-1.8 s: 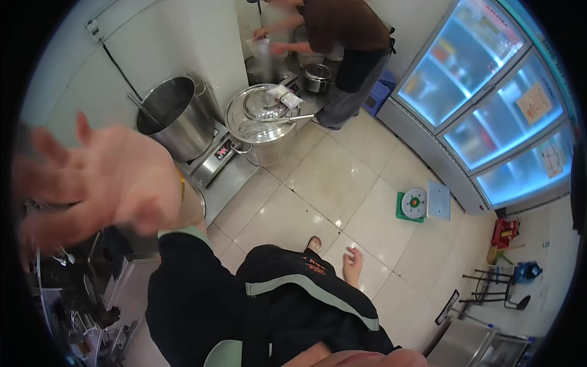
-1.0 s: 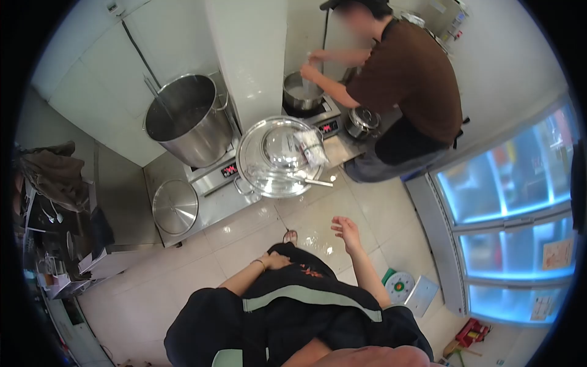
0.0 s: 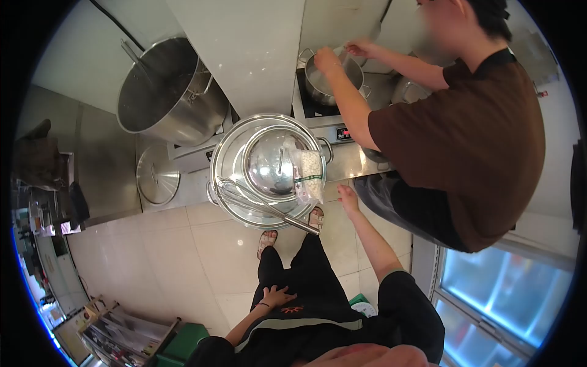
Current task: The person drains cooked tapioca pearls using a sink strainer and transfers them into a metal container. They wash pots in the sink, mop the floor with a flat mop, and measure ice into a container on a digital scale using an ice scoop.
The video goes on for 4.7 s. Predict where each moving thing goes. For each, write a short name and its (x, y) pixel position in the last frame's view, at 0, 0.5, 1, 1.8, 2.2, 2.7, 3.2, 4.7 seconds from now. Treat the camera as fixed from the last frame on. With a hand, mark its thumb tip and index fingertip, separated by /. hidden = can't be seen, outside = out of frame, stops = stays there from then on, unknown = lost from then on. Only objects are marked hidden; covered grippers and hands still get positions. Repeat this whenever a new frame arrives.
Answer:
wire whisk: (268, 209) (268, 209) (267, 214) (344, 133) (333, 106) (323, 83) (324, 84) (334, 92)
left hand: (292, 300)/(296, 297) (296, 294)/(299, 290) (279, 291)/(283, 285) (249, 49)/(246, 21) outside outside outside unknown
right hand: (339, 186)/(337, 187) (304, 231)/(313, 224) (292, 245)/(292, 243) (353, 171)/(361, 161) (340, 103)/(346, 100) (333, 90)/(337, 87) (334, 87)/(338, 86) (349, 118)/(353, 112)

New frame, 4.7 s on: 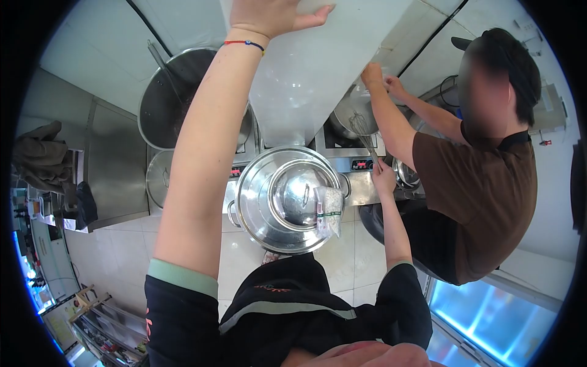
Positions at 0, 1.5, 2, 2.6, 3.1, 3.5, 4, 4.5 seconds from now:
wire whisk: (364, 138) (259, 218) stops
small two-handled steel pot: (405, 176) (405, 176) (405, 176) (396, 171) (392, 182) (385, 191) (372, 194) (374, 194)
small steel pot lid: (409, 172) (409, 172) (409, 172) (401, 168) (398, 180) (388, 191) (374, 195) (377, 193)
right hand: (375, 166)/(379, 160) (311, 243)/(314, 246) (399, 197)/(398, 199) (393, 190)/(392, 190) (385, 199)/(386, 198) (369, 203)/(369, 200) (350, 208)/(348, 204) (396, 173)/(398, 170)

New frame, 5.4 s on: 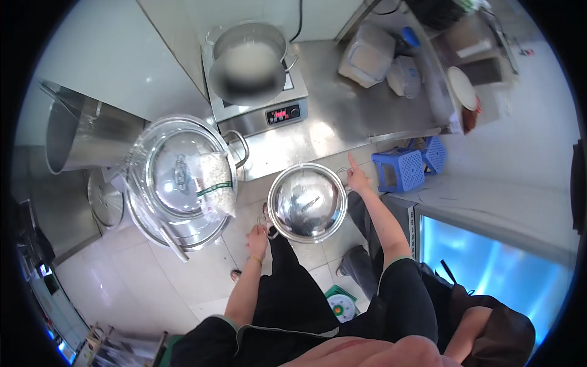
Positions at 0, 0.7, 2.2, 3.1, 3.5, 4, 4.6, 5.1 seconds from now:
small two-handled steel pot: (307, 204) (209, 357) (37, 274) (45, 261) (42, 265) stops
small steel pot lid: (307, 202) (207, 362) hidden (41, 262) (39, 266) hidden hidden (42, 236)
left hand: (260, 227)/(265, 232) (168, 362)/(177, 362) unknown
right hand: (349, 172)/(349, 155) (246, 328)/(247, 323) unknown

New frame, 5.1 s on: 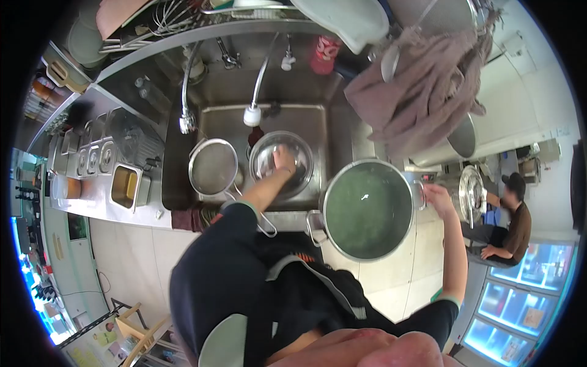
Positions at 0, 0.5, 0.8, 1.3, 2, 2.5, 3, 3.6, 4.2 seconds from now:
small two-handled steel pot: (367, 211) (369, 213) (367, 210) (342, 202) (262, 172) (254, 172) stops
left hand: (289, 163)/(286, 159) (284, 169)/(281, 169) (308, 214)/(306, 231) (280, 220)/(282, 232) (204, 212)/(217, 224) (208, 210)/(218, 220) (209, 208)/(217, 218) (209, 211)/(216, 218) (214, 213)/(219, 219)
right hand: (425, 189)/(421, 187) (424, 187)/(421, 188) (423, 186)/(419, 190) (400, 159)/(400, 169) (294, 101)/(310, 106) (288, 103)/(293, 105) (287, 98)/(293, 101) (272, 94)/(276, 98) (261, 90)/(264, 94)

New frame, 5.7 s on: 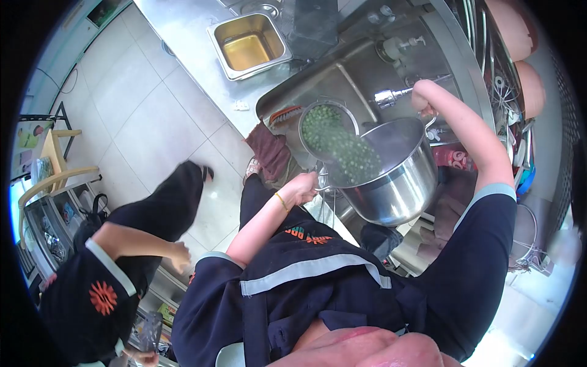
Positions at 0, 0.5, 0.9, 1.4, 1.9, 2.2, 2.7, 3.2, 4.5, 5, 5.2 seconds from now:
small two-handled steel pot: (382, 171) (391, 166) (392, 166) (401, 234) (411, 190) (388, 163) (385, 163) (383, 157) stops
long-handled mesh strainer: (327, 128) (327, 128) (327, 128) (327, 128) (327, 128) (327, 128) (327, 128) (327, 128) (339, 138) (353, 152) (357, 142)
rectangular steel syrup container: (249, 46) (249, 46) (249, 46) (249, 46) (249, 46) (249, 46) (249, 46) (249, 46) (253, 62) (269, 76) (276, 91)
left hand: (317, 177)/(316, 183) (323, 177)/(319, 180) (322, 173)/(320, 180) (350, 199)/(345, 211) (340, 203)/(330, 195) (328, 208)/(319, 207) (304, 214)/(300, 219) (273, 201)/(277, 206) (228, 45)/(223, 56) (242, 70)/(236, 84) (250, 82)/(243, 91)
right hand: (425, 109)/(428, 117) (428, 98)/(429, 108) (433, 104)/(434, 113) (454, 224)/(450, 224) (449, 188)/(445, 192) (415, 174)/(413, 171) (396, 190)/(392, 186) (370, 184)/(366, 179) (312, 189)/(319, 190) (322, 219)/(330, 219) (322, 215)/(331, 215)

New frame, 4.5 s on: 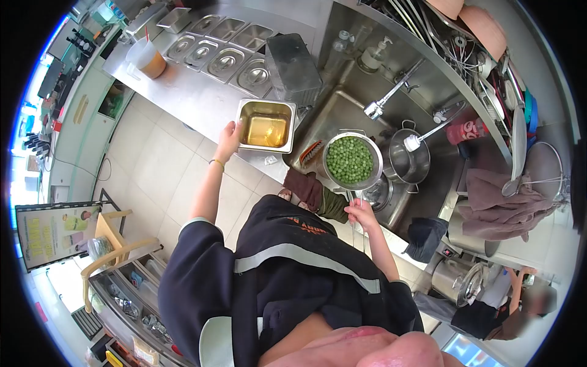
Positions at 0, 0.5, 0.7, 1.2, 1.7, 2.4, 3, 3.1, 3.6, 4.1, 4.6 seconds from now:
long-handled mesh strainer: (352, 161) (359, 169) (357, 160) (341, 142) (342, 140) (342, 139) (339, 136) (339, 136) (336, 136) (332, 136) (327, 136)
rectangular steel syrup container: (266, 126) (282, 134) (291, 141) (299, 144) (301, 147) (303, 148) (301, 149) stops
left hand: (242, 121)/(241, 129) (260, 137)/(260, 148) (269, 143)/(267, 151) (287, 142)/(280, 151) (287, 141)/(280, 151) (288, 138)/(280, 149) (287, 139)/(279, 150) stops
right hand: (347, 209)/(352, 207) (356, 229)/(362, 227) (353, 226)/(360, 224) (344, 204)/(349, 200) (359, 198)/(363, 194) (364, 197)/(367, 192) (364, 194)/(368, 190) (365, 193)/(369, 190) (366, 193)/(370, 189) (366, 190)/(370, 185) (364, 186)/(367, 182)

